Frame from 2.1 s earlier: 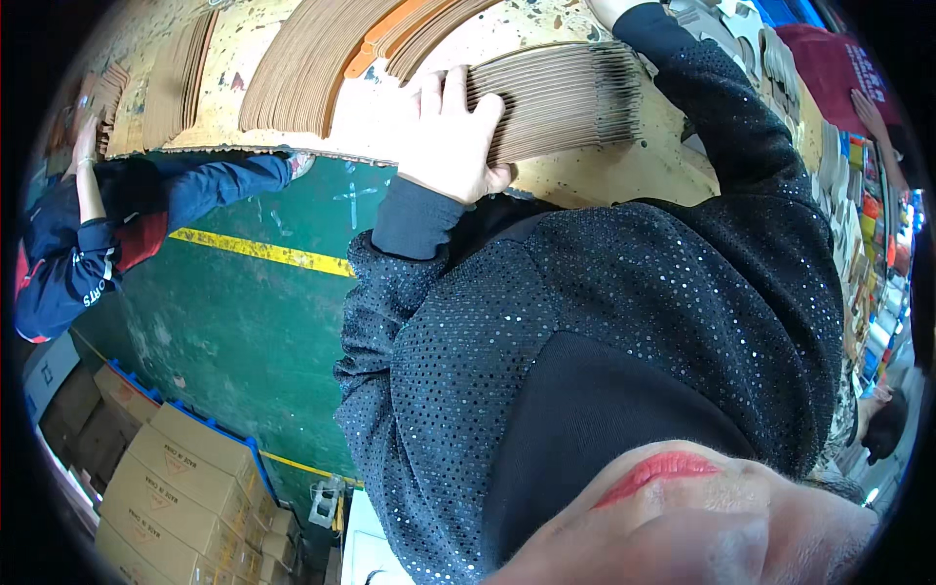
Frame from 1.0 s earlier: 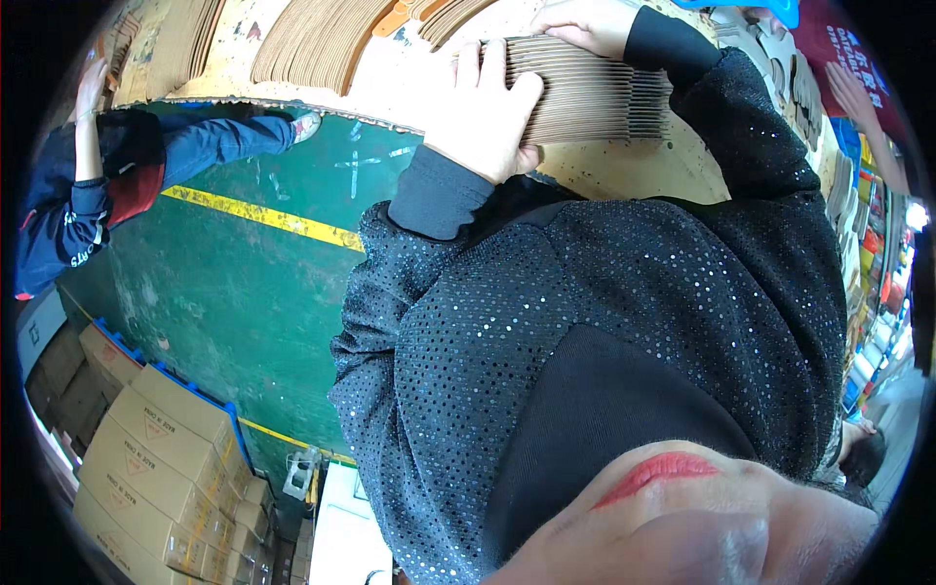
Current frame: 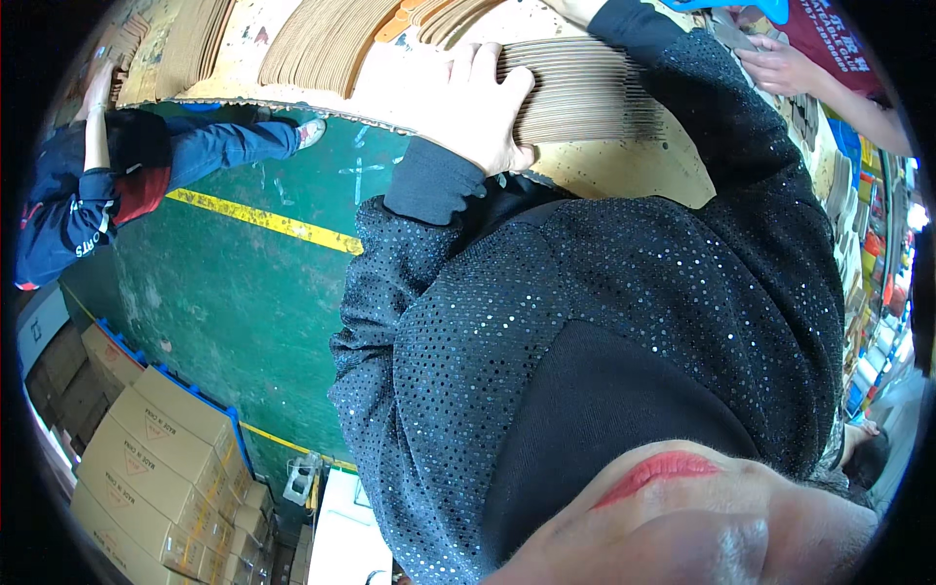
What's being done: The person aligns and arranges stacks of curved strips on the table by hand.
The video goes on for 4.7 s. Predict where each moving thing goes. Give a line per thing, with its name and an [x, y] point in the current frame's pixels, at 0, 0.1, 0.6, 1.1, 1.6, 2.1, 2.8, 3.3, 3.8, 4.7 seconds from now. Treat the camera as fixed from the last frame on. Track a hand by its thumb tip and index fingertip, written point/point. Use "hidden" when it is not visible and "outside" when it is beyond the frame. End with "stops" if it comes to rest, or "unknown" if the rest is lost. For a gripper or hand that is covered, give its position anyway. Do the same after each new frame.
left hand: [525, 140]/[526, 77] [524, 140]/[526, 75] [525, 140]/[527, 76] [527, 135]/[515, 81] [518, 138]/[524, 74] [513, 136]/[512, 79] [510, 137]/[509, 74] [509, 138]/[506, 76] [514, 138]/[514, 73] [522, 135]/[520, 69]
right hand: outside outside [548, 30]/[501, 29] [538, 33]/[488, 31] outside outside unknown

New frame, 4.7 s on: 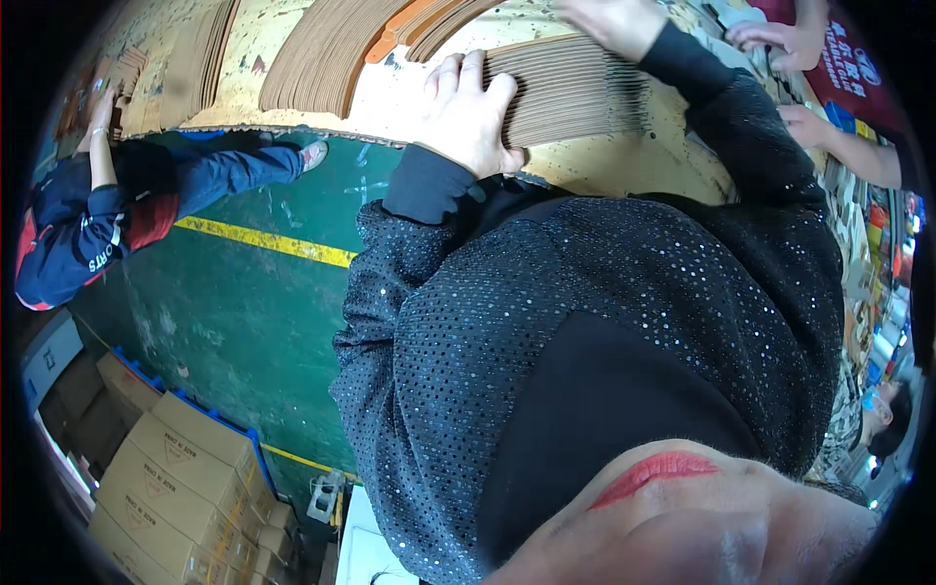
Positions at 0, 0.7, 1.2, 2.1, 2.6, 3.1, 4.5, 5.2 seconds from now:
left hand: [512, 142]/[503, 78] [518, 150]/[512, 90] [516, 150]/[514, 85] [519, 146]/[516, 85] [520, 151]/[518, 90] [513, 147]/[502, 82] stops
right hand: [562, 12]/[566, 16] [555, 42]/[531, 41] [548, 48]/[532, 43] [534, 32]/[519, 27] [520, 47]/[495, 50] [522, 41]/[512, 37] [519, 40]/[511, 39] [505, 3]/outside

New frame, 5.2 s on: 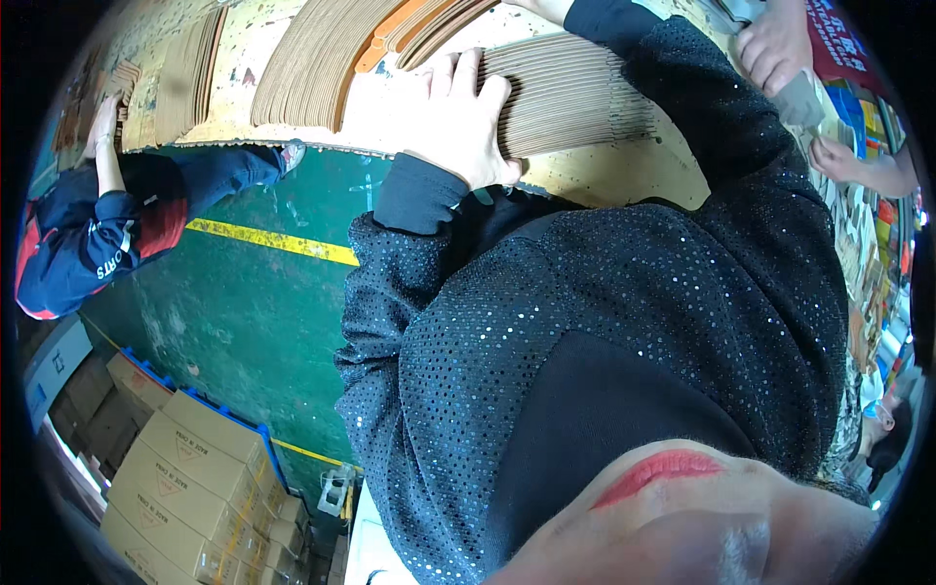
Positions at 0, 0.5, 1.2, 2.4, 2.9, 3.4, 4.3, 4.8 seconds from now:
right hand: outside [537, 18]/[521, 21] [511, 40]/[483, 40] [474, 9]/[472, 7] outside outside outside [564, 29]/[550, 30]

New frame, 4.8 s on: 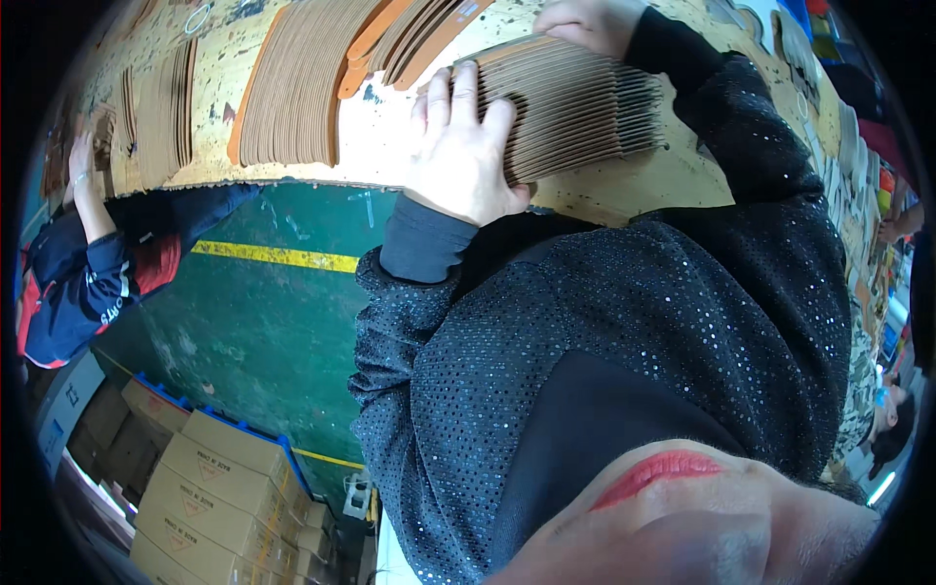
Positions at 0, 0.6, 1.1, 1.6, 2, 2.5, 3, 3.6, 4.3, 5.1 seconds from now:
stack of brown strips with grey tips: [553, 110] [565, 124] [565, 120] [562, 114] [554, 110] [549, 107] [545, 106] [552, 109] stops
orange curved strip: [442, 38] [442, 38] [442, 38] [442, 38] [442, 50] [465, 57] [459, 61] [458, 76] hidden hidden
left hand: [515, 173]/[505, 98] [524, 186]/[518, 124] [528, 182]/[517, 120] [520, 182]/[511, 106] [520, 170]/[508, 106] [515, 166]/[499, 95] [510, 165]/[498, 96] [519, 172]/[511, 98] [508, 177]/[499, 100] [514, 171]/[507, 92]
right hand: [555, 31]/[540, 33] [556, 39]/[540, 36] [548, 48]/[529, 43] [535, 46]/[515, 44] [492, 4]/[479, 0] [505, 28]/[480, 27] [495, 34]/[462, 30] [499, 39]/[464, 51] [496, 39]/[477, 30] [514, 32]/[510, 27]

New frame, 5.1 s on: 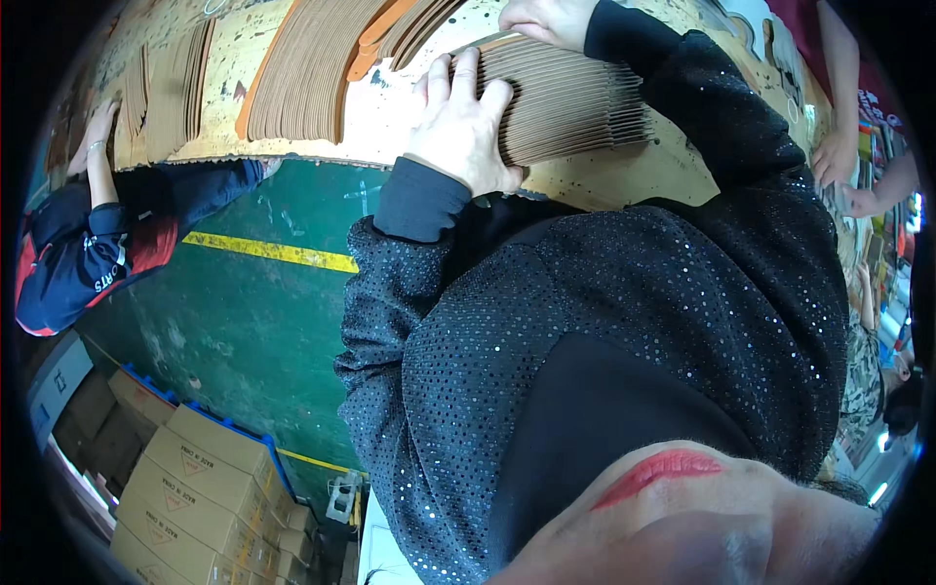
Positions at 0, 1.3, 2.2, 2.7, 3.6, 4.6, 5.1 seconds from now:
stack of brown strips with grey tips: [548, 102] [526, 116] [537, 95] [521, 88] [523, 84] [538, 80] [530, 78]
flat grey card: [706, 140] [706, 140] [706, 140] [706, 140] [706, 140] [696, 119] [681, 111]
left hand: [509, 159]/[505, 82] [481, 170]/[493, 67] [490, 163]/[502, 63] [474, 168]/[478, 65] [465, 155]/[477, 56] [483, 143]/[496, 45] [472, 146]/[482, 45]
right hand: [514, 30]/[510, 26] [479, 61]/[478, 48] [636, 0]/[645, 3] [632, 35]/[630, 20] [716, 104]/[705, 64] [699, 126]/[698, 70] [682, 125]/[676, 72]

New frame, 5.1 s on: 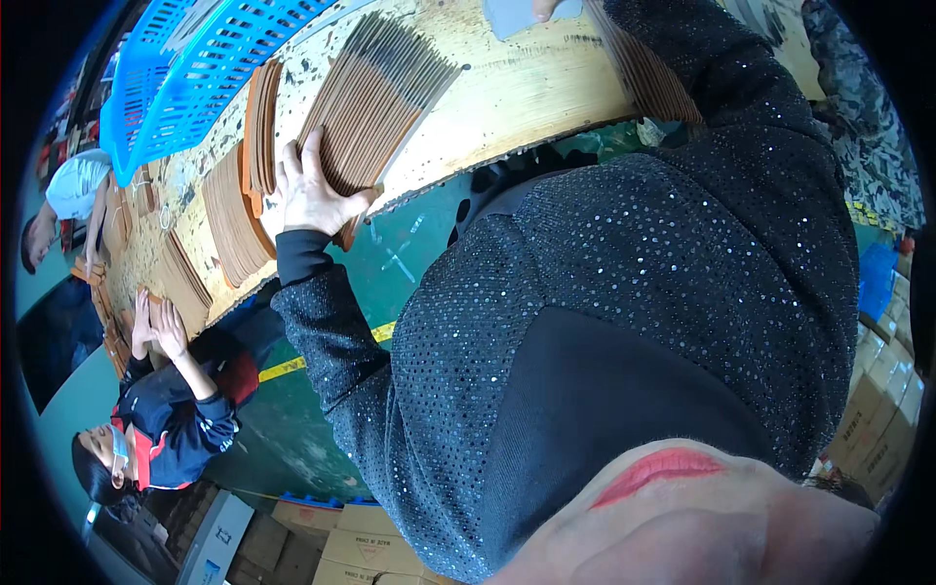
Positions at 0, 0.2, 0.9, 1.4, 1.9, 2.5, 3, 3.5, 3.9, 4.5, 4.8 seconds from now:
stack of brown strips with grey tips: [366, 114] [364, 120] [352, 126] [366, 117] [375, 113] [412, 90] [430, 77] [458, 66] [462, 70] [494, 75] [500, 67]
flat grey card: [515, 15] [510, 15] [501, 15] [498, 31] [499, 25] [508, 11] [479, 34] [497, 47] [507, 51] hidden hidden
left hand: [370, 194]/[313, 128] [359, 198]/[310, 133] [351, 202]/[303, 138] [369, 191]/[316, 128] [402, 179]/[331, 129] [452, 152]/[368, 111] [492, 117]/[395, 93] [520, 92]/[418, 66] [525, 85]/[417, 73] [540, 78]/[436, 69] [551, 73]/[446, 64]
right hand: [534, 23]/outside [531, 23]/outside [515, 23]/outside [527, 26]/outside [523, 25]/outside [526, 25]/[465, 0] outside outside [512, 34]/[460, 15] [521, 26]/[471, 7] [528, 16]/[475, 0]

